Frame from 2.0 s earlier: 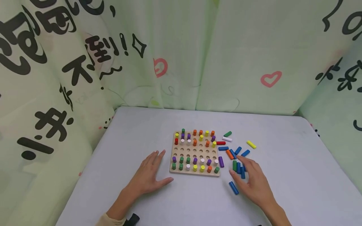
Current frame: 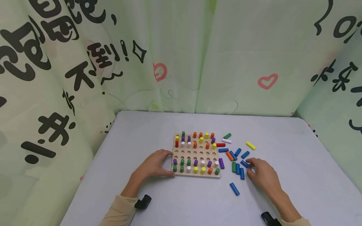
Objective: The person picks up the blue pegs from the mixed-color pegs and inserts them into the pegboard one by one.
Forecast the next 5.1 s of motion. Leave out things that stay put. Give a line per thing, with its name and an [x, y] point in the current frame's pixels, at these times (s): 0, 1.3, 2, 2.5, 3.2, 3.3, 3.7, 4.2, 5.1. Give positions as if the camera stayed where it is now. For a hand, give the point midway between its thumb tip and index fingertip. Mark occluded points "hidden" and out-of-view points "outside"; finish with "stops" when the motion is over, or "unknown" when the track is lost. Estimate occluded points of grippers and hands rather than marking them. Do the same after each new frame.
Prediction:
blue peg: [245, 164] [233, 154] [219, 151] [210, 151] [198, 151] [196, 151] [190, 151] [186, 151] [180, 151]
right hand: [250, 165] [237, 155] [223, 152] [215, 152] [203, 152] [201, 152] [195, 153] [191, 152] [185, 151]

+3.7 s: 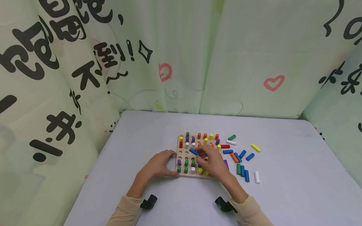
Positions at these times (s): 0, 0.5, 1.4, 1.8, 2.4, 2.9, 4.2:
blue peg: [194, 152] [190, 152] [184, 152] [183, 152] stops
right hand: [200, 153] [195, 153] [189, 151] [189, 150] [187, 148] [187, 149] [203, 152]

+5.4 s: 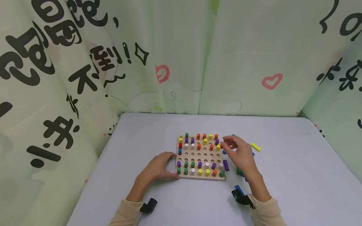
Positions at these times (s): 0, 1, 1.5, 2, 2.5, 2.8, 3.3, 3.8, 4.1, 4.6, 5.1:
blue peg: [225, 152] [225, 152] [227, 152] [226, 152] [226, 151] [228, 149] [226, 145] [223, 143] [219, 143] [212, 145] [201, 149]
right hand: [226, 141] [232, 146] [231, 150] [231, 151] [231, 151] [231, 148] [230, 145] [228, 144] [224, 143] [217, 145] [207, 149]

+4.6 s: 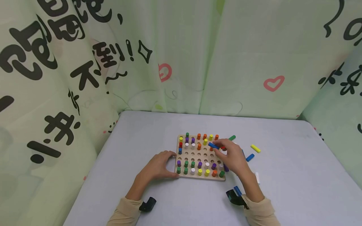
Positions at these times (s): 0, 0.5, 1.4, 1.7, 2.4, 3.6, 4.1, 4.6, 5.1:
blue peg: [213, 146] [202, 149] [194, 152] [192, 152] [189, 153] stops
right hand: [217, 146] [207, 149] [197, 152] [196, 152] [194, 151] [194, 150] [201, 151] [212, 151] [219, 152]

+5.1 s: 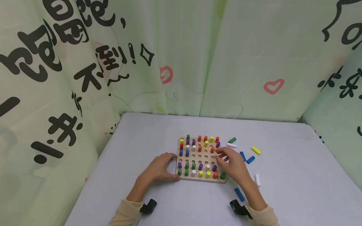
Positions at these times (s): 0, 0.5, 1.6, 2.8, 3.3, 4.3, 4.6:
right hand: [219, 153] [226, 155] [239, 157] [242, 159] [241, 159] [242, 157] [239, 156]

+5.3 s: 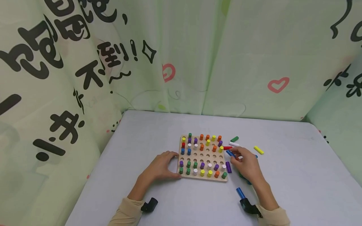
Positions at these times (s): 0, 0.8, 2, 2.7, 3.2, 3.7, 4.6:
blue peg: [231, 154] [222, 154] [208, 155] [200, 155] [198, 155] [196, 153] [196, 152]
right hand: [234, 153] [226, 152] [212, 154] [204, 153] [203, 152] [201, 148] [200, 149]

